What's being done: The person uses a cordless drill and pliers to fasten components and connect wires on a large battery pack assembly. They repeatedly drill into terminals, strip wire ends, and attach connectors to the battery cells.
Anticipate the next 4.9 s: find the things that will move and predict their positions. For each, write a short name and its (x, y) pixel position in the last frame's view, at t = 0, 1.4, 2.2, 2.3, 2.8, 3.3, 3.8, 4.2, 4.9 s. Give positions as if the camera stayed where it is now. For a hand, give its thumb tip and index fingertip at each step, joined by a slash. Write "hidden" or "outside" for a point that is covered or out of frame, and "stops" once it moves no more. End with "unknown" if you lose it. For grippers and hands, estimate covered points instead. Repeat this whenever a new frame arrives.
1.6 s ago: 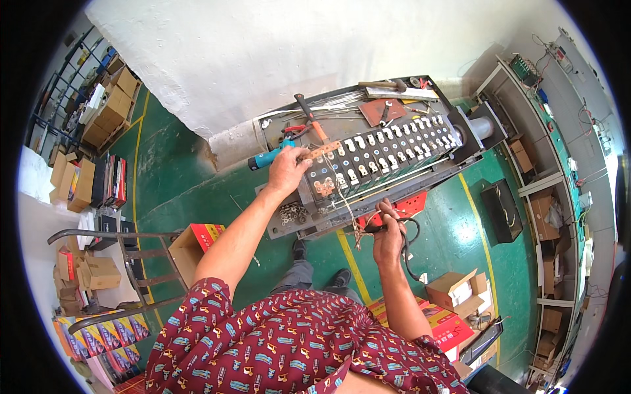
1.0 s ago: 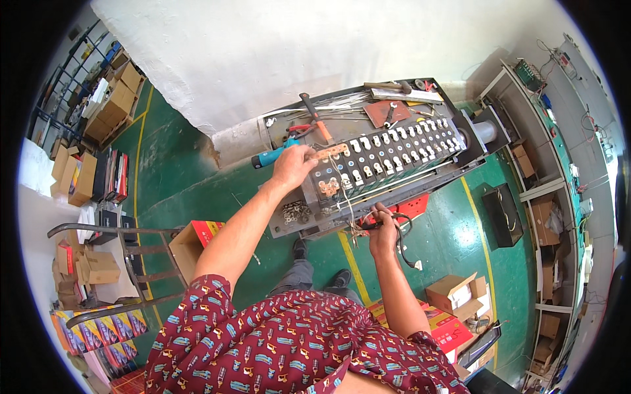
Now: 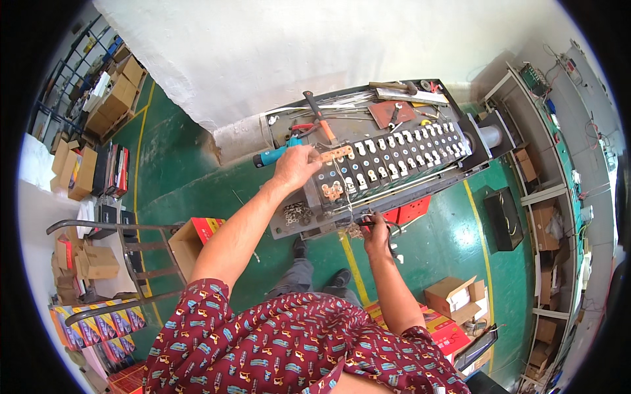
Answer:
wire harness with black cable: (365, 223) hidden hidden (342, 216) stops
left hand: (318, 167)/(314, 159) (321, 173)/(317, 164) (311, 165)/(311, 159) (289, 178)/(290, 173) (293, 225)/(289, 222) (293, 223)/(287, 221) (296, 222)/(292, 218) (286, 201)/(282, 198) (310, 163)/(311, 159)
right hand: (372, 215)/(372, 211) (341, 168)/(345, 160) (342, 166)/(346, 161) (341, 165)/(345, 160) (341, 166)/(343, 158) (340, 165)/(342, 156) (340, 167)/(342, 160) stops

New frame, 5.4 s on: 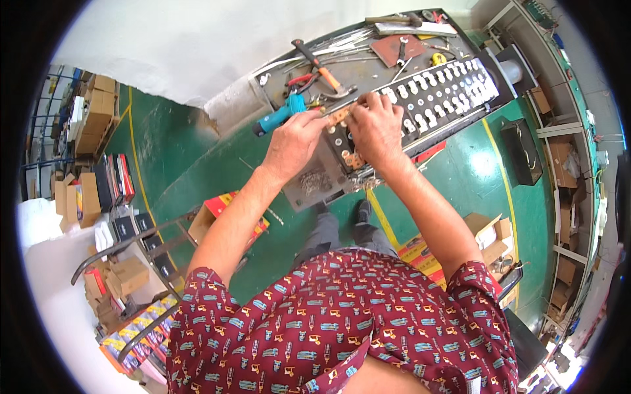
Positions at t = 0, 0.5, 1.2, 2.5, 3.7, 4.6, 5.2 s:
left hand: (318, 132)/(324, 124) (304, 191)/(301, 189) (303, 177)/(305, 181) (326, 93)/(327, 88) (361, 106)/(360, 100) (268, 101)/(266, 98) (295, 209)/(293, 215)
right hand: (352, 122)/(356, 114) (352, 118)/(357, 112) (351, 119)/(357, 112) (355, 127)/(353, 114) (355, 127)/(381, 97) (468, 138)/(471, 134) (491, 102)/(495, 100)

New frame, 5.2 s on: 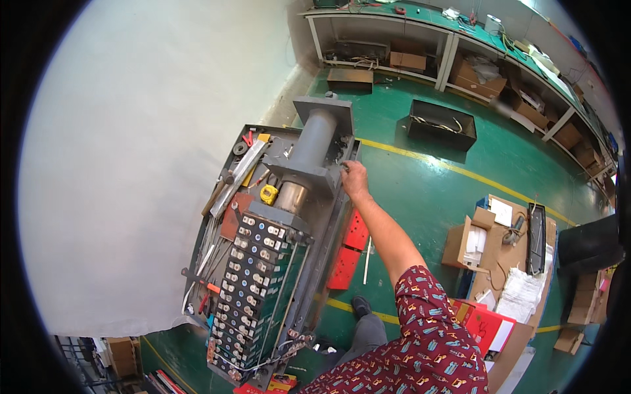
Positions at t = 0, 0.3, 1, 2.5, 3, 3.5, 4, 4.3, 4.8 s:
red-handled needle-nose pliers: (204, 303) (204, 303) (204, 303) (217, 292) (167, 320) (158, 344) (153, 341) (152, 340) (158, 338)
left hand: (275, 380)/(278, 383) outside outside (229, 303)/(222, 292) (172, 329)/(176, 328) (160, 347)/(169, 349) (155, 341)/(163, 343) stops
right hand: (341, 171)/(343, 163) (337, 153)/(340, 149) (370, 143)/(367, 143) outside (206, 377)/(210, 370) (176, 354)/(180, 349) (169, 355)/(173, 351) (171, 353)/(175, 349) (177, 350)/(179, 346)

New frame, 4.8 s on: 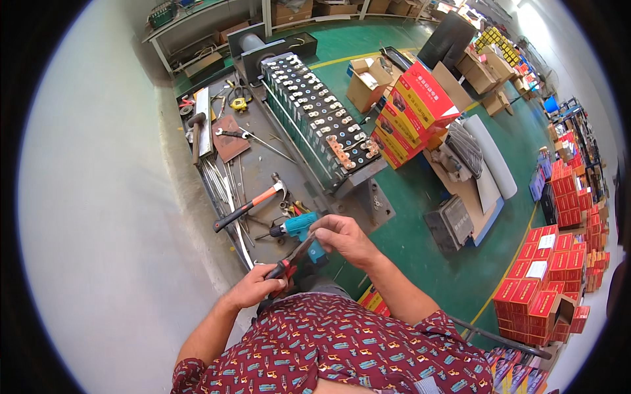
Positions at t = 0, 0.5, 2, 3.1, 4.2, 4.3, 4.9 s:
red-handled needle-nose pliers: (288, 261) (284, 255) (313, 235) (342, 261) (299, 175) (300, 172) (298, 162)
teal cordless drill: (301, 228) (301, 228) (301, 228) (298, 232) (300, 74) (311, 72) (339, 77)
left hand: (284, 283)/(290, 281) (282, 275)/(286, 274) (307, 247)/(305, 238) (298, 251)/(292, 236) (296, 100)/(296, 93) (305, 97)/(307, 91) (319, 98)/(328, 93)
right hand: (319, 233)/(312, 231) (367, 169)/(367, 171) (313, 255)/(310, 233) (327, 280)/(324, 263) (283, 184)/(282, 170) (284, 181)/(283, 167) (279, 164)/(283, 151)

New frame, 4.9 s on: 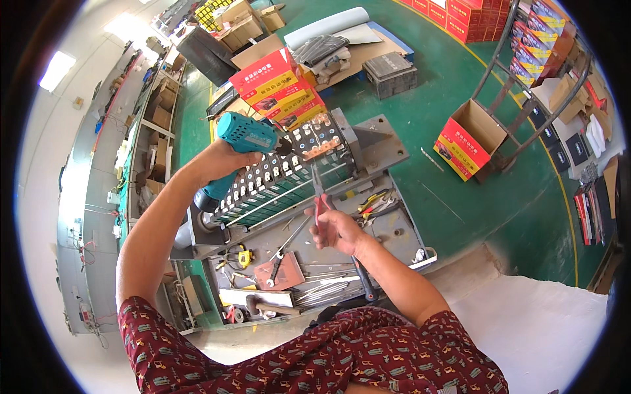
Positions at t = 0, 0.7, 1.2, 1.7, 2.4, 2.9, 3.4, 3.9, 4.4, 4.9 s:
red-handled needle-nose pliers: (321, 198) (304, 197) (298, 193) (298, 190) (298, 190) (298, 191) (299, 192) (299, 193) (302, 194) (304, 195)
teal cordless drill: (243, 139) (239, 128) (239, 123) (240, 120) (244, 118) (246, 118) (247, 118) (247, 121) (251, 121) (253, 121)
left hand: (263, 158)/(258, 151) (255, 147)/(245, 147) (252, 141)/(242, 143) (250, 139)/(240, 138) (252, 138)/(241, 137) (252, 138)/(242, 136) (250, 138)/(239, 137) (249, 140)/(239, 138) (253, 141)/(243, 142) (258, 143)/(249, 146)
right hand: (321, 217)/(308, 213) (299, 210)/(292, 210) (289, 204)/(285, 206) (288, 202)/(285, 204) (287, 202)/(285, 204) (289, 204)/(288, 208) (291, 206)/(288, 208) (292, 209)/(286, 208) (297, 212)/(288, 209) (302, 210)/(293, 209)

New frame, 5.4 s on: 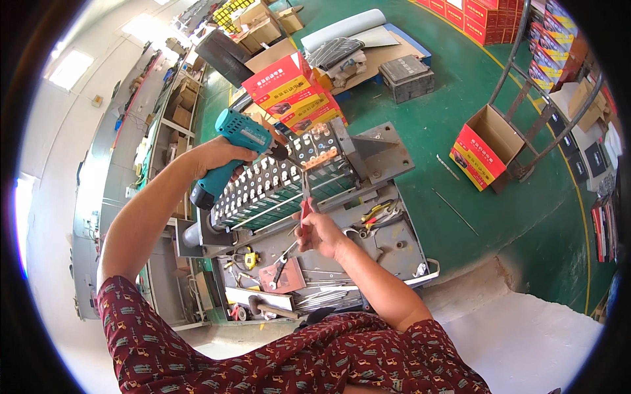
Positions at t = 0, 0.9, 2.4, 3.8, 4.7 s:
red-handled needle-nose pliers: (307, 204) (420, 246) (414, 246) (392, 227) (377, 243)
teal cordless drill: (240, 137) (336, 293) (331, 291) stops
left hand: (257, 156)/(252, 155) (332, 302)/(327, 289) (334, 150)/(331, 151) (342, 141)/(337, 138) (355, 198)/(355, 203)
right hand: (305, 220)/(295, 217) (417, 266)/(420, 256) (409, 265)/(408, 249) (394, 254)/(388, 238) (385, 268)/(374, 261)

